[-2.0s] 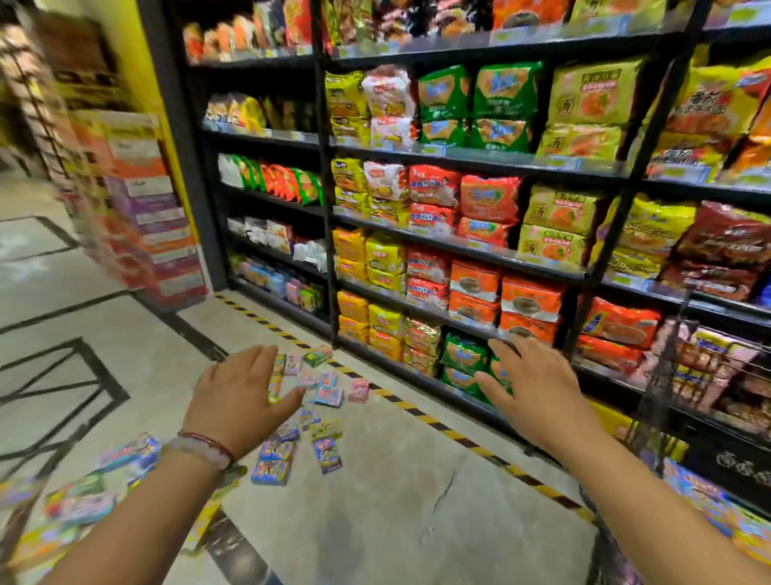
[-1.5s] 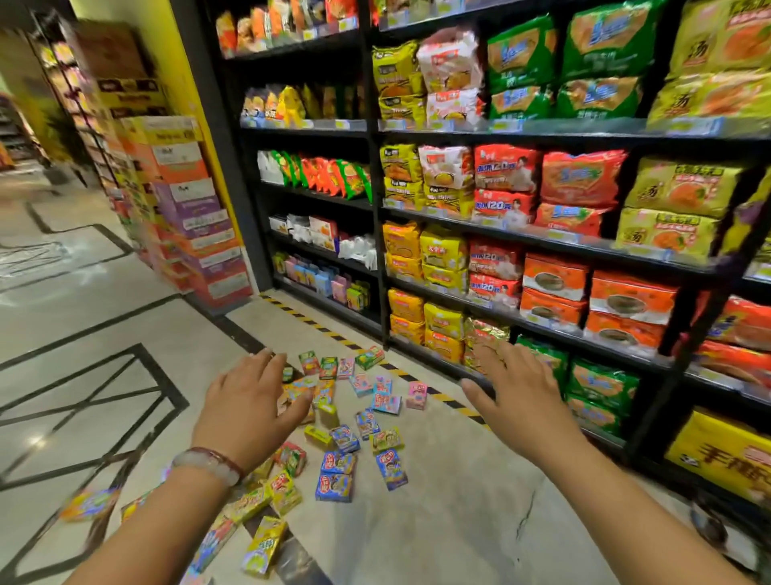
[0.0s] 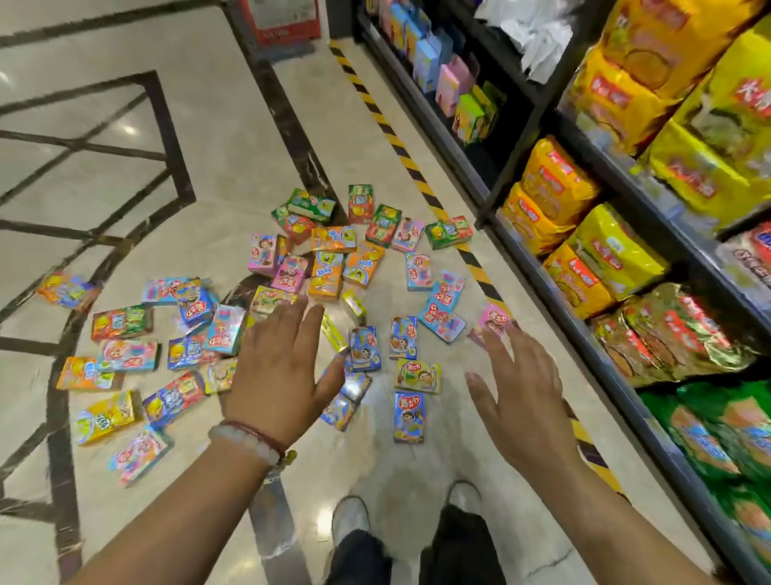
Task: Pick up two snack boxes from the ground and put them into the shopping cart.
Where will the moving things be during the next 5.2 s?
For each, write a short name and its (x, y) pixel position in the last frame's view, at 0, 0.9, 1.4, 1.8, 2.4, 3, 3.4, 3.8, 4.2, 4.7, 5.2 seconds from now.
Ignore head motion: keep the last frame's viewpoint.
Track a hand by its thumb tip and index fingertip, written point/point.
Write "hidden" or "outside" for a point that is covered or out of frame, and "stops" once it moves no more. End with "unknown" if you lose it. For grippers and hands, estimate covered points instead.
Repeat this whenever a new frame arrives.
blue chocolate mushroom biscuit box: (410, 416) (406, 420) (394, 402) (373, 363) outside hidden hidden hidden hidden outside outside
yellow-green mushroom biscuit box: (418, 376) (413, 378) (446, 372) (529, 367) hidden hidden hidden hidden hidden hidden outside
left hand: (338, 350)/(314, 311) (416, 418)/(392, 400) (398, 398)/(385, 383) (393, 366)/(351, 339) outside/(482, 506) unknown
right hand: (472, 366)/(487, 330) (416, 387)/(422, 361) (448, 376)/(451, 365) (539, 372)/(538, 359) outside unknown

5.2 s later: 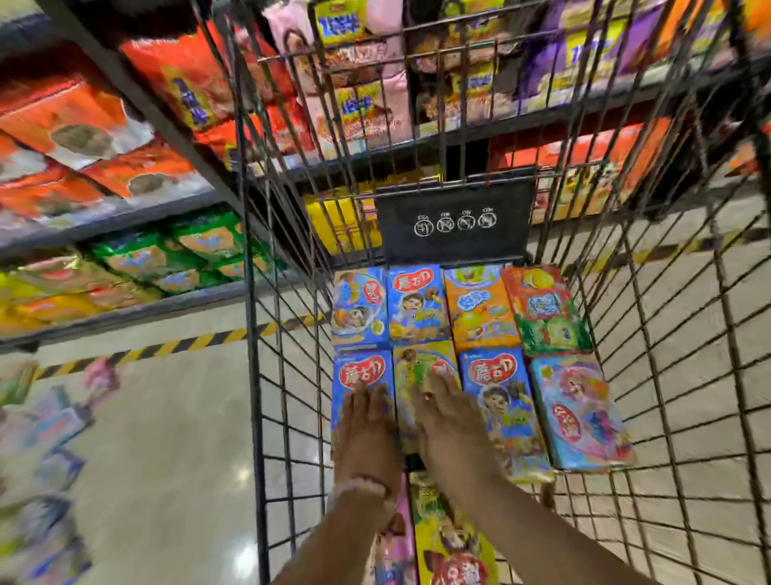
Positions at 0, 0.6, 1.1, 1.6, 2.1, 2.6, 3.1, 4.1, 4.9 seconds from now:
blue chocolate mushroom biscuit box: (364, 396) (330, 469) hidden hidden hidden hidden hidden hidden hidden
yellow-green mushroom biscuit box: (426, 388) (408, 478) hidden hidden hidden hidden hidden hidden hidden
left hand: (386, 409)/(371, 374) (294, 369)/(283, 308) unknown
right hand: (423, 475)/(417, 420) (349, 339)/(337, 260) unknown

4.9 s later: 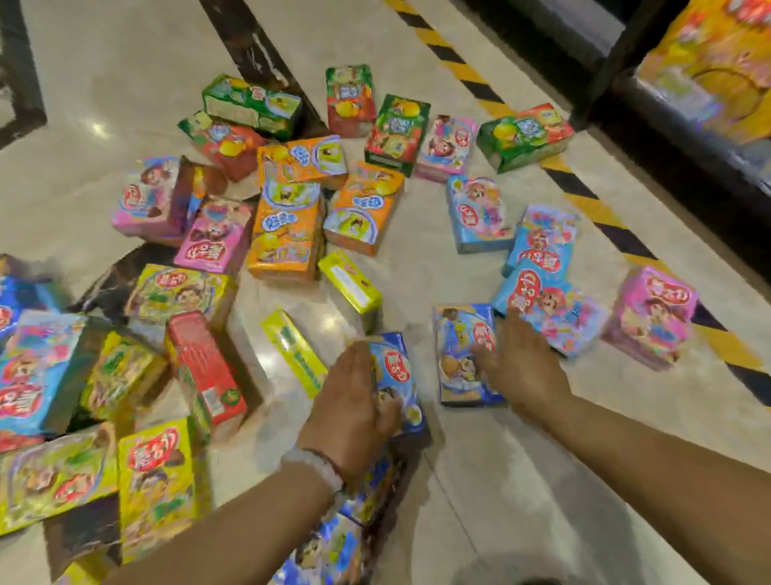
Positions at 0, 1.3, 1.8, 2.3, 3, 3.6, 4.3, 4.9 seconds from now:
blue and tan swirl biscuit box: (392, 384) (330, 202) hidden hidden hidden hidden hidden hidden
blue and tan swirl biscuit box: (467, 353) (581, 256) hidden hidden hidden hidden hidden hidden
left hand: (393, 404)/(367, 365) (325, 180)/(303, 156) unknown
right hand: (470, 344)/(501, 316) (602, 239)/(579, 212) unknown

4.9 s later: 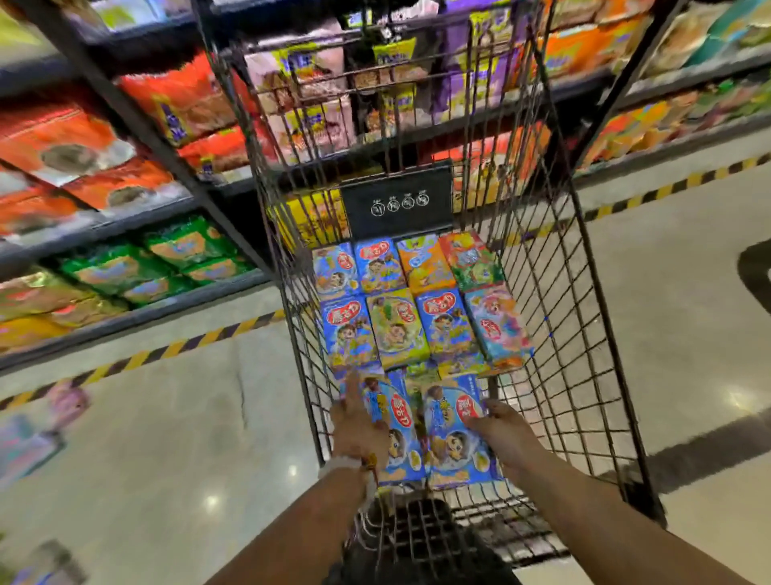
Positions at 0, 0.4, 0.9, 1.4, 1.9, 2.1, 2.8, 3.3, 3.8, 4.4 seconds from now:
blue and tan swirl biscuit box: (392, 426) (384, 425) (373, 417) (372, 438) (372, 438) (372, 438) (372, 438) hidden hidden hidden
blue and tan swirl biscuit box: (459, 431) (438, 414) (420, 406) (429, 418) (429, 418) (429, 418) (429, 418) hidden hidden hidden
left hand: (375, 418)/(352, 366) (396, 435)/(380, 386) (388, 427)/(368, 386) (377, 369)/(371, 332) outside unknown
right hand: (465, 420)/(471, 404) (434, 420)/(433, 370) (412, 416)/(405, 370) (416, 366)/(412, 320) (219, 202)/outside unknown

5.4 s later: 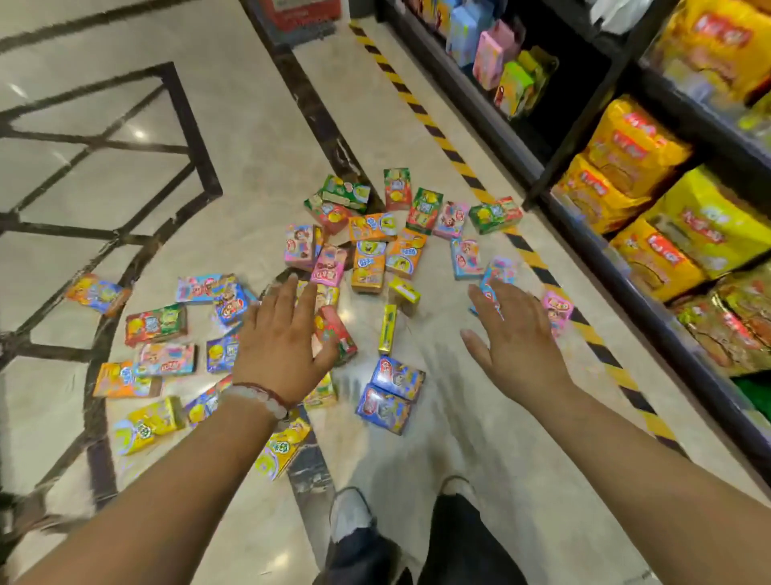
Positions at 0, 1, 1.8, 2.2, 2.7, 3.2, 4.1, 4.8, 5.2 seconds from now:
blue milk mushroom biscuit box: (383, 409) (383, 409) (385, 413) (365, 377) (340, 339) (225, 297) hidden hidden hidden
blue milk mushroom biscuit box: (398, 378) (393, 379) (418, 371) (419, 366) (466, 322) outside hidden hidden hidden
left hand: (335, 332)/(310, 293) (357, 390)/(348, 368) (383, 415)/(386, 385) (369, 372)/(364, 361) (349, 327)/(336, 327) (237, 248)/(241, 271) unknown
right hand: (463, 316)/(473, 287) (393, 386)/(401, 362) (416, 367)/(420, 355) (420, 365)/(419, 357) (474, 318)/(471, 310) outside unknown

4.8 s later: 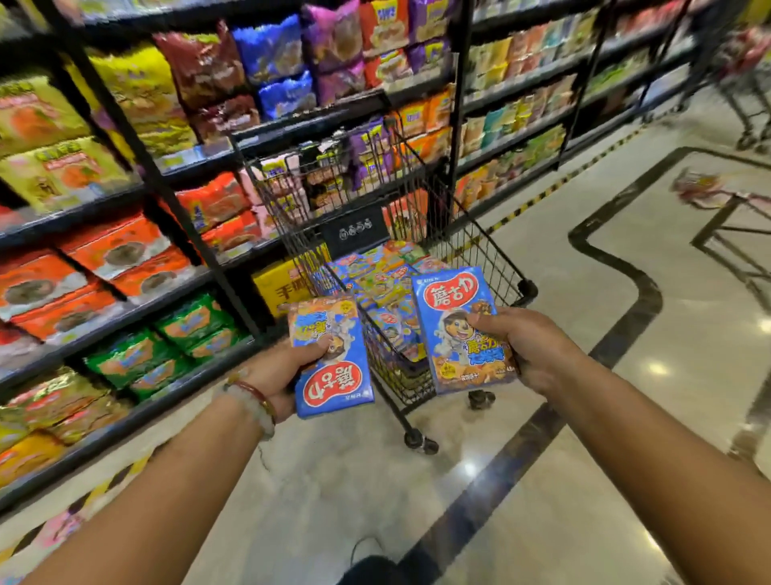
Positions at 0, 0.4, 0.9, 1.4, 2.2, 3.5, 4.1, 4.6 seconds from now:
blue milk mushroom biscuit box: (330, 356) (388, 293) (384, 249) (390, 258) (379, 260) (400, 190) hidden hidden
blue milk mushroom biscuit box: (464, 329) (490, 283) (460, 242) (417, 246) (399, 249) (423, 179) hidden hidden
left hand: (330, 342)/(339, 343) (388, 280)/(394, 286) (382, 225)/(384, 243) (384, 240)/(372, 254) (387, 251)/(372, 242) (255, 162)/(215, 161) (272, 270)/(177, 286) outside
right hand: (463, 319)/(460, 317) (492, 258)/(493, 264) (455, 208)/(458, 222) (417, 222)/(418, 228) (401, 241)/(400, 245) (359, 145)/(351, 118) (366, 190)/(337, 157) (160, 407)/(95, 344)

